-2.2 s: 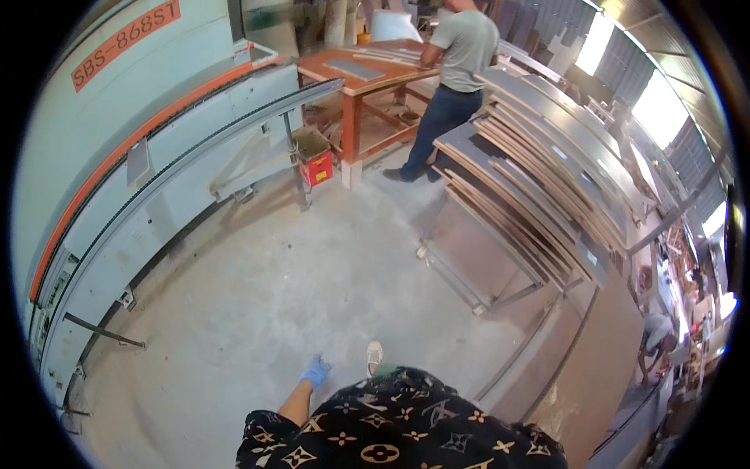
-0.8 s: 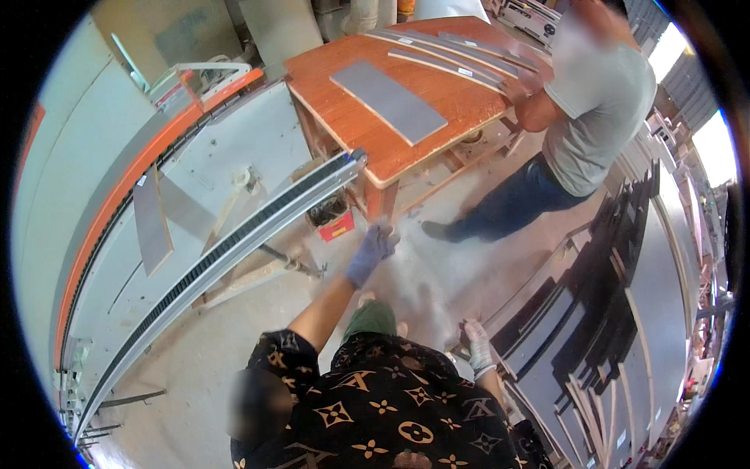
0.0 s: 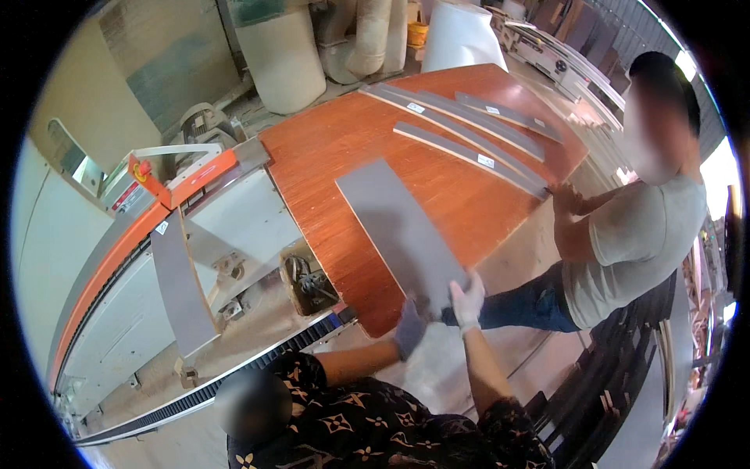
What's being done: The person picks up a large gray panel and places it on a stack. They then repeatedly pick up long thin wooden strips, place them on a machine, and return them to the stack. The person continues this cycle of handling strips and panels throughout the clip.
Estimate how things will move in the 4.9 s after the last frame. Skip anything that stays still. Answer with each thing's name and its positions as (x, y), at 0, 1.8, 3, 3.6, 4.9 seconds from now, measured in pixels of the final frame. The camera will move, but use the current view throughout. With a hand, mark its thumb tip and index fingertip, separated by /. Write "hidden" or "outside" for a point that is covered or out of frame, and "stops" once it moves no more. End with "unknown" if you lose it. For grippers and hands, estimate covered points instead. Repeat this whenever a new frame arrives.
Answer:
gray rectangular panel: (402, 234) (481, 364) hidden hidden hidden
left hand: (438, 300)/(433, 296) (381, 284)/(406, 289) outside outside outside
right hand: (455, 281)/(474, 267) (514, 455)/(520, 437) outside outside outside

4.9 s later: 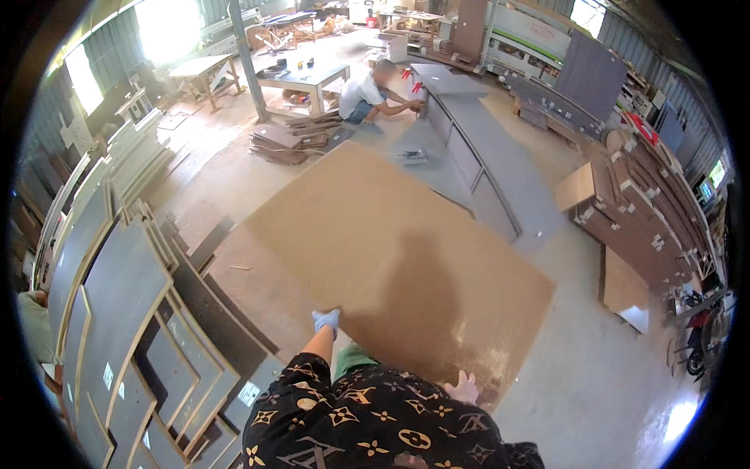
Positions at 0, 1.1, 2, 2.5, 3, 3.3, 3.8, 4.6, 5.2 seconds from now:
wheeled table with brown top: (398, 270) (382, 229) (291, 201) stops
left hand: (335, 311)/(313, 312) (328, 269)/(328, 281) (223, 231)/(216, 220) (221, 245)/(216, 239) (227, 236)/(218, 235) (222, 228)/(215, 234) (203, 206)/(200, 218) (140, 202)/(140, 211) (143, 242)/(146, 244)
right hand: (445, 386)/(461, 371) (417, 366)/(449, 354) (319, 225)/(343, 216) (319, 228)/(348, 220) (283, 194)/(297, 181) (257, 175)/(265, 165) (209, 156)/(213, 152) (149, 186)/(151, 184) (102, 234)/(103, 234)

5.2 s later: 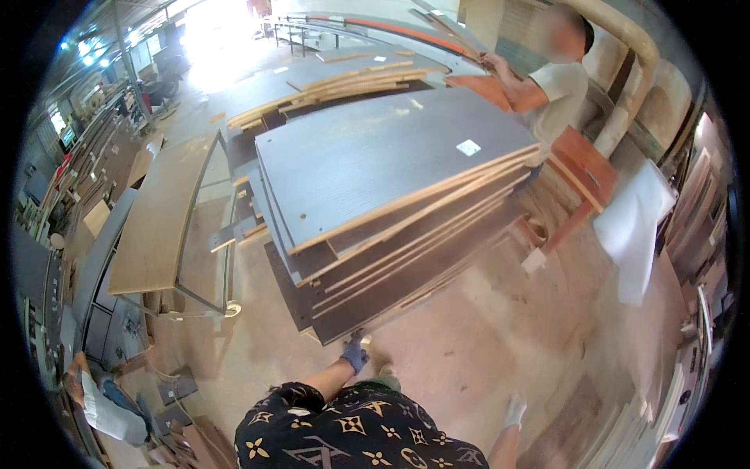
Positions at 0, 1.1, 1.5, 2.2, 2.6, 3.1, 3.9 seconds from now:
cart stacked with gray panels: (369, 176) (358, 166) (351, 161) (364, 165) (371, 152) (374, 150) (368, 153)
left hand: (361, 330)/(364, 336) (342, 323)/(344, 316) (338, 335)/(340, 327) (319, 320)/(322, 313) (316, 293)/(321, 287) (312, 285)/(318, 278) (312, 283)/(319, 276)
right hand: (513, 394)/(510, 395) (498, 224)/(501, 232) (500, 229)/(501, 238) (489, 232)/(494, 244) stops

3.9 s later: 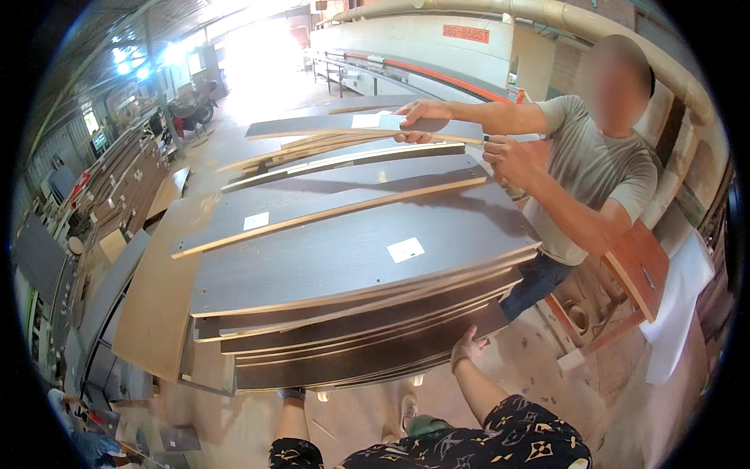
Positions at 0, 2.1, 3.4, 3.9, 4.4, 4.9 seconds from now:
cart stacked with gray panels: (352, 229) (345, 238) (361, 230) (373, 234) (359, 238) (359, 243)
left hand: (279, 365)/(288, 358) (294, 362)/(300, 359) (271, 346)/(275, 341) (282, 349)/(287, 345) (280, 349)/(283, 349) (277, 351)/(279, 347)
right hand: (474, 326)/(487, 340) (482, 307)/(486, 312) (477, 333)/(487, 346) (479, 346)/(492, 358) (480, 343)/(496, 343) (482, 351)/(484, 351)

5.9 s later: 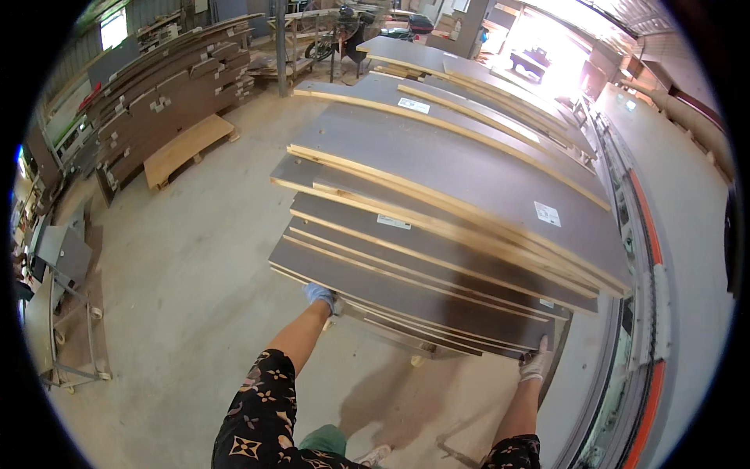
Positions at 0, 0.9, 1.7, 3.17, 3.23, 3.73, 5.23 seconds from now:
cart stacked with gray panels: (451, 193) (447, 203) (441, 178) (466, 144) (471, 146) (486, 141) (510, 122)
left hand: (316, 272)/(318, 274) (316, 273)/(323, 275) (317, 236)/(320, 237) (369, 166)/(374, 169) (374, 164)/(378, 167) (394, 151)/(396, 155) (395, 146)/(391, 149)
right hand: (546, 336)/(539, 338) (550, 345)/(549, 349) (520, 319)/(517, 325) (507, 236)/(503, 248) (507, 235)/(503, 248) (504, 202)/(506, 216) (507, 144)/(503, 156)

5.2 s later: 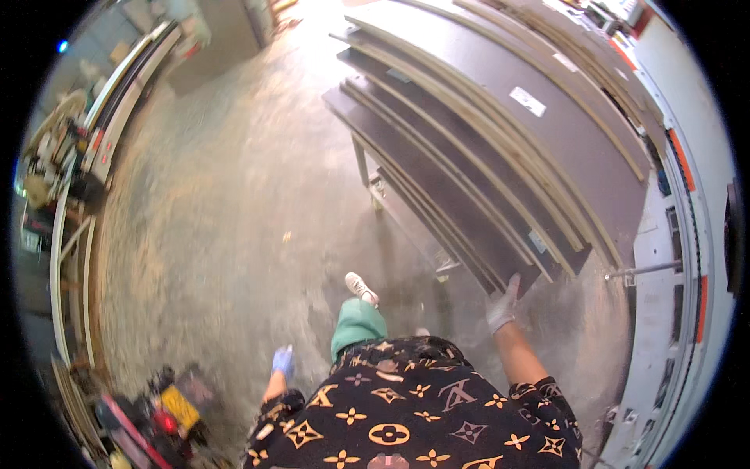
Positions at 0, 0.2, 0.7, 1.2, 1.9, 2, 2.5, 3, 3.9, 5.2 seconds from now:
cart stacked with gray panels: (498, 129) (508, 106) (486, 52) (474, 34) (500, 18) (502, 13) (517, 28) (523, 33) (531, 34) (553, 18)
left hand: (294, 345)/(290, 345) (266, 316)/(271, 322) (256, 174)/(257, 176) (251, 168)/(252, 176) (400, 17)/(397, 19) (411, 15)/(409, 18) (422, 15)/(423, 19) (439, 18)/(440, 22) (468, 12)/(473, 18) (564, 24)/(569, 29)
right hand: (521, 276)/(507, 276) (491, 238)/(479, 241) (405, 116)/(408, 128) (407, 57)/(412, 69) (465, 39)/(469, 53) (476, 43)/(479, 56) (479, 51)/(479, 60) (480, 42)/(480, 50) (481, 28)/(479, 36) outside/(545, 0)

